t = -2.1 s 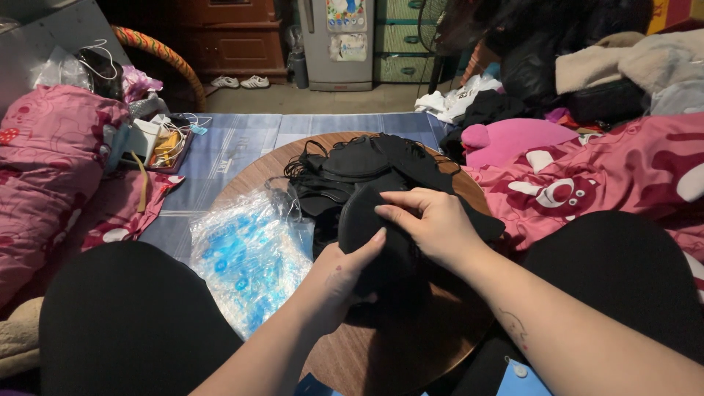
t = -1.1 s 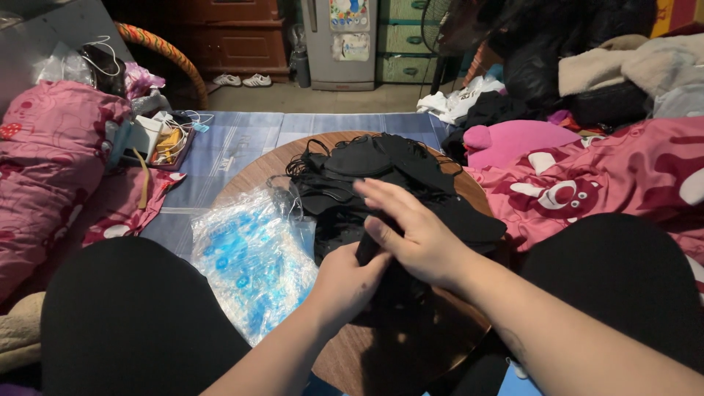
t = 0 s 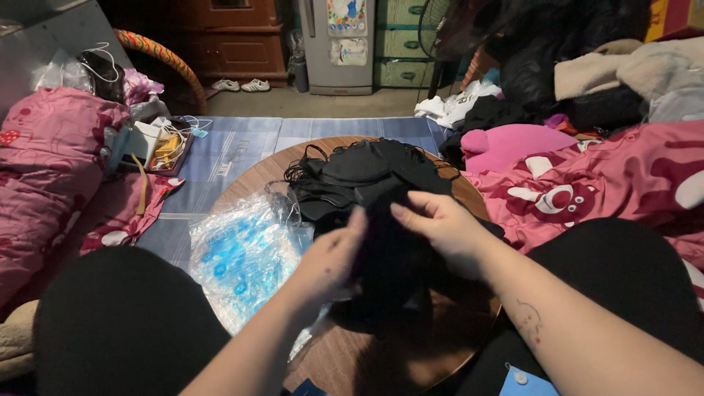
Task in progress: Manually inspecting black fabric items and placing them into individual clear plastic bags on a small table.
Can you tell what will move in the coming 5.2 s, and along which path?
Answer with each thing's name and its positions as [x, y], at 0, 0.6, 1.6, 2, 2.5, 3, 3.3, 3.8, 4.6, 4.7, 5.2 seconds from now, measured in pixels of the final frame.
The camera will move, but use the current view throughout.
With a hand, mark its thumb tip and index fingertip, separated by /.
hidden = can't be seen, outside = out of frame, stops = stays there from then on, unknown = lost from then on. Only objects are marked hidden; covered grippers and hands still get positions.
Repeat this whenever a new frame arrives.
black fabric mask: [391, 242] [388, 222] [384, 262] [398, 228] [402, 215] [404, 220] [405, 219] [407, 219] [410, 204] [414, 201] [429, 193]
clear plastic bag: hidden [249, 252] [332, 222] [354, 226] [349, 228] [352, 231] [351, 233] [363, 216] [377, 235] [380, 230] [369, 183]
left hand: [369, 210]/[370, 248] [288, 271]/[265, 268] [374, 256]/[373, 232] [326, 237]/[328, 220] [293, 250]/[280, 262] [289, 249]/[268, 228] [294, 260]/[281, 240] [282, 238]/[271, 247] [344, 204]/[363, 255] [339, 203]/[370, 252] [324, 190]/[353, 208]
right hand: [391, 209]/[381, 205] [397, 198]/[392, 203] [387, 221]/[383, 232] [407, 194]/[401, 204] [418, 183]/[408, 195] [418, 185]/[407, 199] [419, 187]/[409, 199] [423, 185]/[411, 194] [432, 171]/[415, 176] [438, 165]/[421, 168] [450, 154]/[428, 158]

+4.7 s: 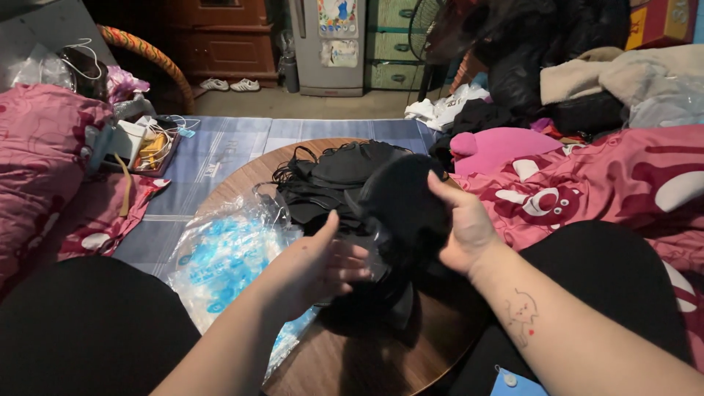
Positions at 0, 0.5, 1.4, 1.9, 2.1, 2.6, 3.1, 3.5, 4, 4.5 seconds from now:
black fabric mask: [406, 207] [421, 200] [393, 233] [373, 268] [373, 271] [374, 278] [383, 270] [387, 268] [389, 265] [373, 243]
clear plastic bag: [372, 236] [361, 189] [280, 155] [365, 213] [365, 216] [335, 203] [337, 206] [349, 211] [363, 224] [370, 225]
left hand: [330, 209]/[361, 259] [315, 195]/[345, 214] [274, 169]/[285, 157] [354, 236]/[361, 223] [352, 234]/[357, 225] [338, 243]/[356, 205] [348, 250]/[364, 225] [376, 265]/[391, 229] [391, 280]/[415, 244] [424, 312]/[442, 274]
right hand: [430, 172]/[413, 174] [442, 161]/[420, 165] [401, 219]/[390, 209] [384, 246]/[366, 228] [382, 248]/[365, 234] [376, 239]/[373, 247] [390, 224]/[378, 228] [390, 228]/[378, 225] [387, 232]/[387, 231] [411, 231]/[395, 220]

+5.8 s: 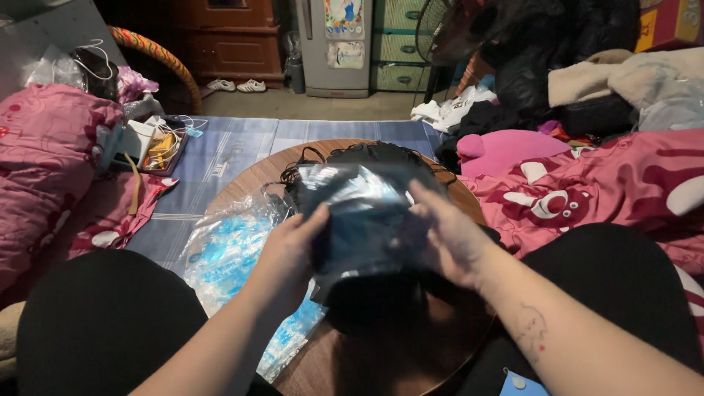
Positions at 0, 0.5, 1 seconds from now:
black fabric mask: [365, 229] [365, 210] [371, 220]
right hand: [414, 189]/[405, 220] [504, 174]/[393, 179] [412, 199]/[401, 197]

